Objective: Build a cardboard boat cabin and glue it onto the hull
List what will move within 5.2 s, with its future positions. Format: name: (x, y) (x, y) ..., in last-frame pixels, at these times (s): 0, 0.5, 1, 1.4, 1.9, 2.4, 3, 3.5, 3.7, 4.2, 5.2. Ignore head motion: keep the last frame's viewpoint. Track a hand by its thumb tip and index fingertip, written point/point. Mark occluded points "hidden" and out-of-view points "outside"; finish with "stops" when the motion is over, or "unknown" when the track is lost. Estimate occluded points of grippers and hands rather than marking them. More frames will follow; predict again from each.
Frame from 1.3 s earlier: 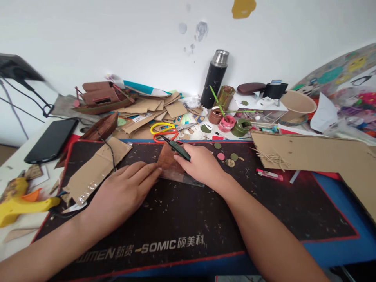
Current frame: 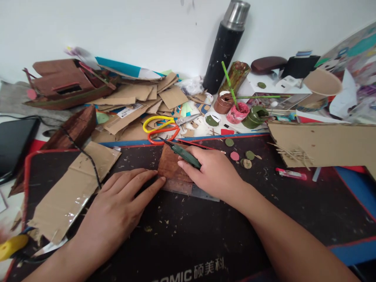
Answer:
dark green craft knife: (185, 155) (185, 157) (185, 159) (185, 160) (183, 160) (182, 160) (189, 161) (201, 191) (196, 184) (194, 184) (199, 178)
clear plastic ruler: (185, 189) (183, 189) (183, 189) (182, 189) (177, 188) (173, 186) (176, 188) stops
left hand: (145, 195)/(164, 180) (146, 196)/(166, 183) (146, 197)/(166, 183) (150, 195)/(166, 183) (151, 196)/(167, 183) (156, 202)/(172, 185) (160, 200)/(174, 185) (160, 199)/(175, 184) (160, 199)/(176, 184) (161, 199)/(175, 183) (160, 203)/(173, 186)
right hand: (181, 162)/(177, 153) (181, 163)/(179, 156) (181, 163)/(178, 157) (179, 165)/(180, 160) (178, 165)/(181, 162) (179, 166)/(178, 159) (185, 172)/(186, 175) (201, 201)/(197, 196) (200, 194)/(198, 190) (199, 192)/(199, 188) (202, 187)/(200, 183)

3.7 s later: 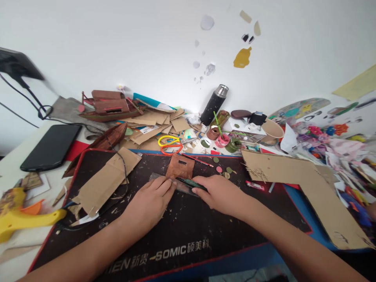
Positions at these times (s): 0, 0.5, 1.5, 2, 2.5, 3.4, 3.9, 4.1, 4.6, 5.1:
left hand: (165, 194)/(177, 185) (166, 194)/(177, 184) (166, 196)/(176, 185) (168, 184)/(175, 177) (166, 185)/(168, 177) (166, 184)/(169, 177) (168, 183)/(171, 177) stops

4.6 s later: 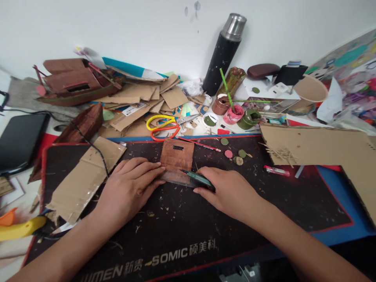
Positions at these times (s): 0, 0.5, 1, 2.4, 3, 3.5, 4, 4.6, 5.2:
dark green craft knife: (200, 179) (199, 178) (199, 178) (199, 177) (200, 178) (200, 177) (200, 177) (200, 178) (206, 174)
left hand: (161, 177)/(165, 170) (163, 178)/(165, 170) (162, 178)/(165, 170) (164, 180)/(167, 170) (164, 180)/(167, 171) (163, 181)/(168, 173) (162, 183)/(168, 175) (161, 189)/(170, 179) (160, 192)/(172, 179)
right hand: (197, 189)/(200, 181) (197, 188)/(200, 181) (197, 188)/(201, 182) (197, 187)/(200, 181) (197, 187)/(201, 182) (198, 186)/(202, 182) (197, 187)/(201, 182) (198, 186)/(199, 182) (200, 182)/(198, 183)

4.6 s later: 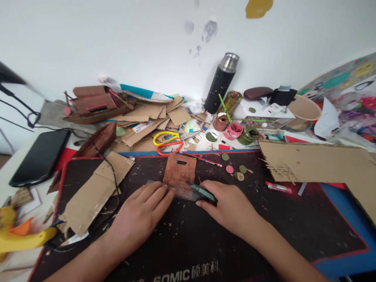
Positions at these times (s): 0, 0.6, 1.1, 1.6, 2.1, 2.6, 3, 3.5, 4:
dark green craft knife: (203, 192) (208, 188) (202, 186) (194, 188) (192, 188) (190, 188) (185, 188) (187, 188) (192, 189)
right hand: (200, 201)/(202, 196) (202, 196)/(201, 197) (203, 194)/(205, 201) (199, 195)/(199, 193) (200, 194)/(201, 193) (202, 194)/(200, 194) (207, 197)/(192, 186) (208, 195)/(197, 189) (213, 195)/(204, 194)

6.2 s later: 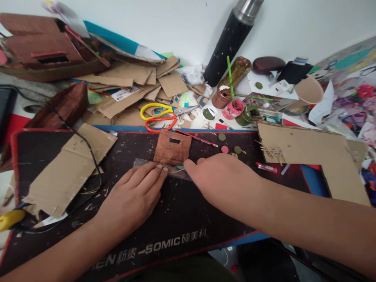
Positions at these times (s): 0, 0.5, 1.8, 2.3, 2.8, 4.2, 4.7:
dark green craft knife: (181, 168) (186, 168) (190, 168) (188, 168) (183, 167) (195, 168) (199, 181)
clear plastic ruler: (170, 171) (170, 171) (171, 171) (170, 171) (170, 170) (171, 172) (169, 180)
left hand: (158, 185)/(169, 172) (158, 185)/(168, 172) (159, 185)/(166, 171) (159, 186)/(167, 171) (159, 185)/(167, 171) (158, 177)/(165, 166) (165, 150)/(170, 139)
right hand: (202, 176)/(195, 173) (210, 177)/(201, 175) (205, 172)/(202, 171) (200, 173)/(200, 171) (195, 171)/(194, 170) (198, 179)/(199, 168) (201, 188)/(199, 178)

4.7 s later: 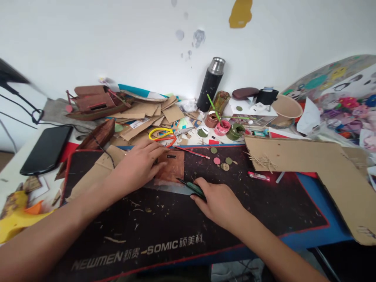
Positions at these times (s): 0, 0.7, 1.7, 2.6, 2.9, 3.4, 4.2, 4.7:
dark green craft knife: (195, 189) (195, 190) (196, 191) (199, 184) (199, 186) (202, 177) stops
clear plastic ruler: (169, 188) (169, 189) (168, 192) (170, 185) (171, 190) (177, 179) stops
brown painted cardboard panel with slot: (170, 167) (169, 167) (168, 167) (163, 163) (161, 174) (160, 175) (157, 179) (157, 179)
left hand: (164, 161)/(169, 152) (162, 163)/(160, 159) (162, 177)/(158, 167) (164, 169)/(167, 155) (158, 177)/(166, 167) (162, 189)/(167, 175) (160, 192)/(167, 182) (158, 192)/(169, 184)
right hand: (196, 194)/(196, 186) (195, 197)/(195, 189) (195, 197)/(194, 189) (198, 190)/(197, 182) (199, 191)/(198, 183) (201, 182)/(201, 176) stops

